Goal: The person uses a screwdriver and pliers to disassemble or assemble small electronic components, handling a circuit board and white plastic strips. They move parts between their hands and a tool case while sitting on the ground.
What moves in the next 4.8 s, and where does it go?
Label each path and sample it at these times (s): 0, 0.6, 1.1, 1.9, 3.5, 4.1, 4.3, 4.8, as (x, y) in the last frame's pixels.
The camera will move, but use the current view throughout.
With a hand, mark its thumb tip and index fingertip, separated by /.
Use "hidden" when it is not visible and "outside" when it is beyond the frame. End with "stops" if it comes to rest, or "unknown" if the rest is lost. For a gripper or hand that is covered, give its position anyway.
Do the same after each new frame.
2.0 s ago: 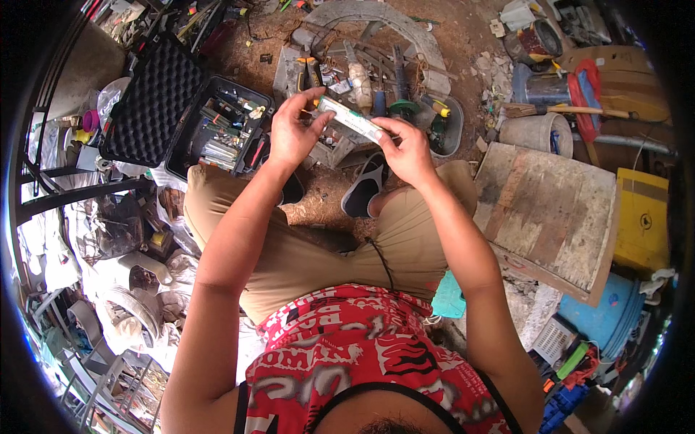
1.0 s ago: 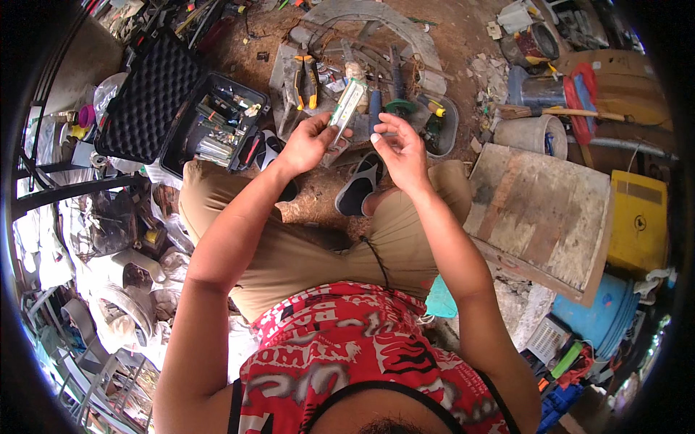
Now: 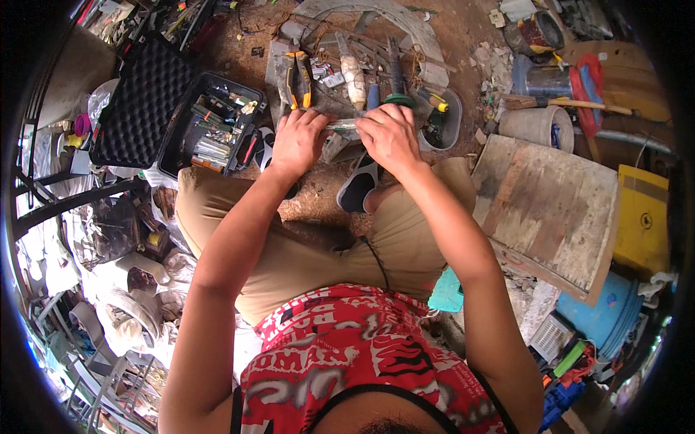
RAM circuit board with silver cover: (340, 125) (342, 122) (342, 121) (338, 121) (339, 116) (346, 115) (323, 120) (338, 116)
blue-handled screwdriver: (374, 88) (374, 88) (374, 88) (391, 99) (348, 83) (353, 94) (336, 90) (349, 79)
left hand: (328, 132)/(328, 118) (322, 127)/(322, 122) (324, 128)/(323, 122) (325, 129)/(320, 108) (331, 121)/(326, 112) (333, 118)/(320, 119) stops
right hand: (363, 131)/(361, 122) (364, 128)/(363, 113) (374, 139)/(368, 112) (419, 95)/(426, 69) (346, 97)/(350, 42) (382, 85)/(418, 17) (491, 140)/(546, 67) (442, 172)/(488, 94)

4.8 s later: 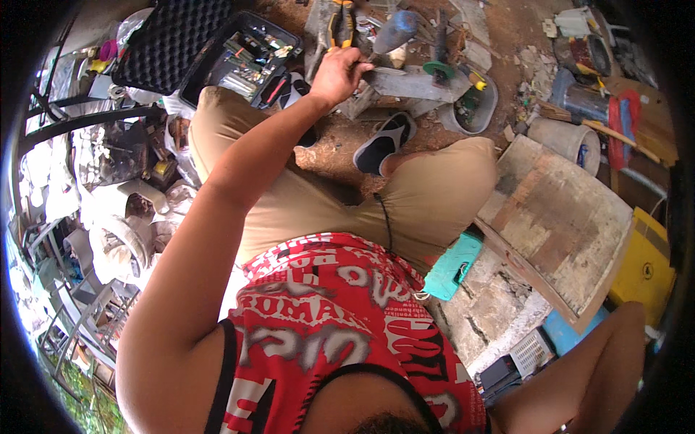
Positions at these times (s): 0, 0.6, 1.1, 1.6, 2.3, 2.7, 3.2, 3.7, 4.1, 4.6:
blue-handled screwdriver: (390, 38) (387, 39) (374, 41) (379, 43) (392, 31) (388, 28) (390, 29) (394, 37) stops
steel chisel with green hand guard: (440, 44) (440, 44) (440, 44) (440, 44) (440, 44) (440, 44) (440, 36) (495, 16) outside hidden
right hand: (477, 122)/(533, 55) (476, 120)/(542, 46) (372, 56)/outside (373, 48)/(372, 5) (382, 34)/outside (378, 25)/outside (429, 52)/(455, 34) (488, 55)/(495, 26) (488, 68)/(487, 14) (589, 65)/(597, 21)

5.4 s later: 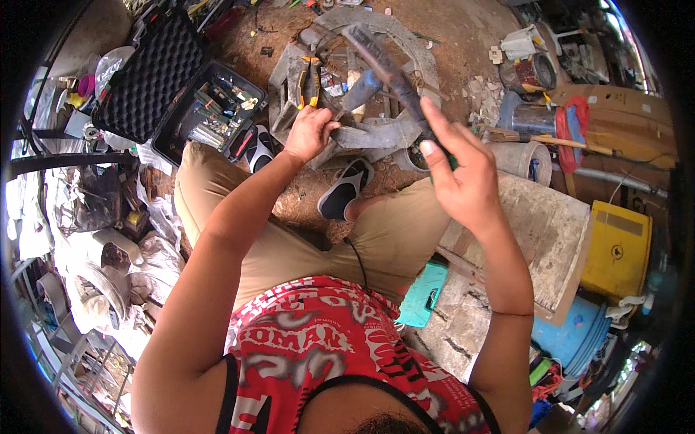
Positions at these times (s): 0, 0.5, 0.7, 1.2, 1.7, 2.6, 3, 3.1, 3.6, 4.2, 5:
blue-handled screwdriver: (357, 94) (357, 94) (361, 92) (349, 89) (371, 82) (385, 110) (386, 116) (386, 117) (386, 119) (389, 104) (376, 114)
steel chisel with green hand guard: (402, 89) (454, 87) (475, 88) (417, 87) (407, 68) (430, 93) (431, 99) (432, 99) (435, 100) (425, 90) (471, 87)
left hand: (337, 123)/(327, 122) (336, 124)/(327, 123) (337, 123)/(327, 121) (336, 124)/(326, 123) (337, 131)/(329, 116) (332, 139)/(327, 113) (331, 140)/(324, 117) (331, 140)/(325, 116) (337, 139)/(333, 120) (345, 135)/(338, 125) (349, 134)/(341, 128)
right hand: (431, 142)/(431, 96) (443, 150)/(442, 116) (465, 132)/(480, 89) (430, 145)/(438, 101) (366, 89)/(390, 64) (384, 117)/(410, 94) (386, 124)/(410, 100) (386, 124)/(411, 100) (388, 125)/(413, 102) (385, 111)/(409, 90) (446, 110)/(457, 88)

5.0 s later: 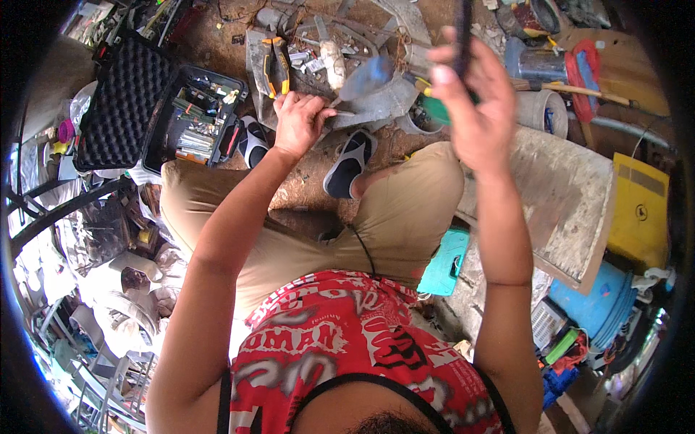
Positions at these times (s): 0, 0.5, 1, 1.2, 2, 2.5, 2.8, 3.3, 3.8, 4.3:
blue-handled screwdriver: (361, 84) (358, 77) (363, 76) (363, 88) (365, 78) (359, 80) (354, 84) (415, 71) (417, 69) (393, 96)
steel chisel with green hand guard: (463, 38) (427, 62) (658, 142) (520, 66) hidden (467, 76) (401, 33) (489, 58) (483, 60) (468, 74)
left hand: (334, 112)/(324, 106) (334, 109)/(324, 108) (335, 110)/(323, 108) (333, 114)/(321, 114) (335, 111)/(322, 110) (335, 110)/(321, 109) (334, 112)/(321, 110) (335, 129)/(326, 91) (332, 125)/(323, 103) (328, 128)/(316, 109)
right hand: (433, 71)/(444, 41) (456, 139)/(458, 82) (538, 135)/(561, 85) (492, 123)/(516, 69) (566, 134)/(587, 86) (466, 152)/(491, 90) (349, 103)/(378, 60) (433, 71)/(455, 56) (431, 67)/(455, 56) (411, 98)/(435, 76)

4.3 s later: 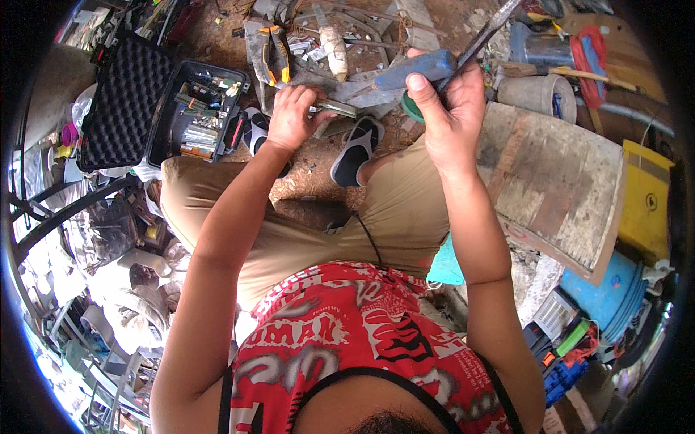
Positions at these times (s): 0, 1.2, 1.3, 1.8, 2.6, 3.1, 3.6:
RAM circuit board with silver cover: (331, 105) (332, 99) (333, 99) (342, 102) (328, 98) (320, 95) (321, 97)
blue-handled screwdriver: (394, 76) (360, 72) (358, 71) (355, 72) (350, 84) (367, 109) (366, 143)
steel chisel with green hand guard: (471, 51) (413, 39) (409, 33) (458, 12) (361, 24) (418, 65) (416, 101)
left hand: (332, 114)/(319, 96) (336, 106)/(323, 86) (337, 104)/(327, 88) (336, 101)/(326, 97) (335, 101)/(324, 97) (322, 109)/(291, 86) (301, 97)/(284, 95)
right hand: (412, 76)/(438, 54) (362, 79)/(392, 47) (356, 80)/(387, 46) (457, 80)/(463, 26) (345, 105)/(366, 55) (365, 129)/(383, 91) (359, 160)/(386, 124)

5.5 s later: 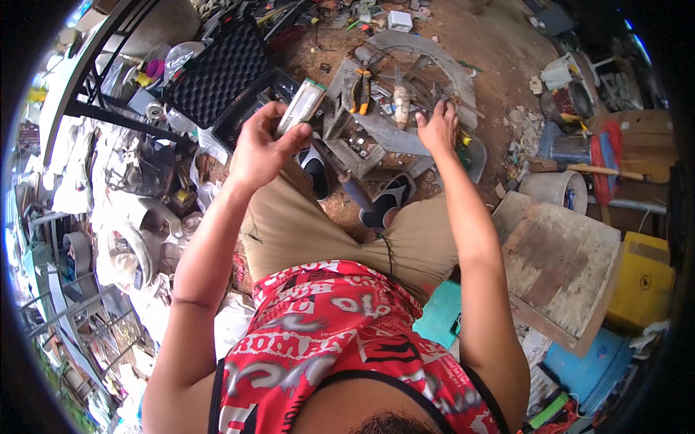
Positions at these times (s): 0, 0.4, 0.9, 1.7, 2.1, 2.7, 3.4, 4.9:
RAM circuit board with silver cover: (301, 110) (338, 122) (342, 135) (351, 137) (355, 141) (355, 137) (360, 139) (363, 179)
blue-handled screwdriver: (346, 180) (396, 194) (436, 217) (437, 212) (436, 206) (436, 198) (437, 205) (426, 180)
steel chisel with green hand guard: (437, 100) (431, 115) stops
left hand: (304, 127)/(294, 122) (338, 121)/(345, 122) (332, 119)/(349, 127) (335, 124)/(354, 132) (346, 128)/(362, 136) (347, 122)/(361, 131) (352, 126)/(366, 134) (368, 163)/(379, 169)
right hand: (418, 121)/(434, 105) (390, 208)/(401, 178) (443, 224)/(447, 193) (444, 218)/(447, 187) (441, 210)/(443, 184) (440, 205)/(441, 180) (437, 207)/(439, 183) (409, 201)/(421, 168)

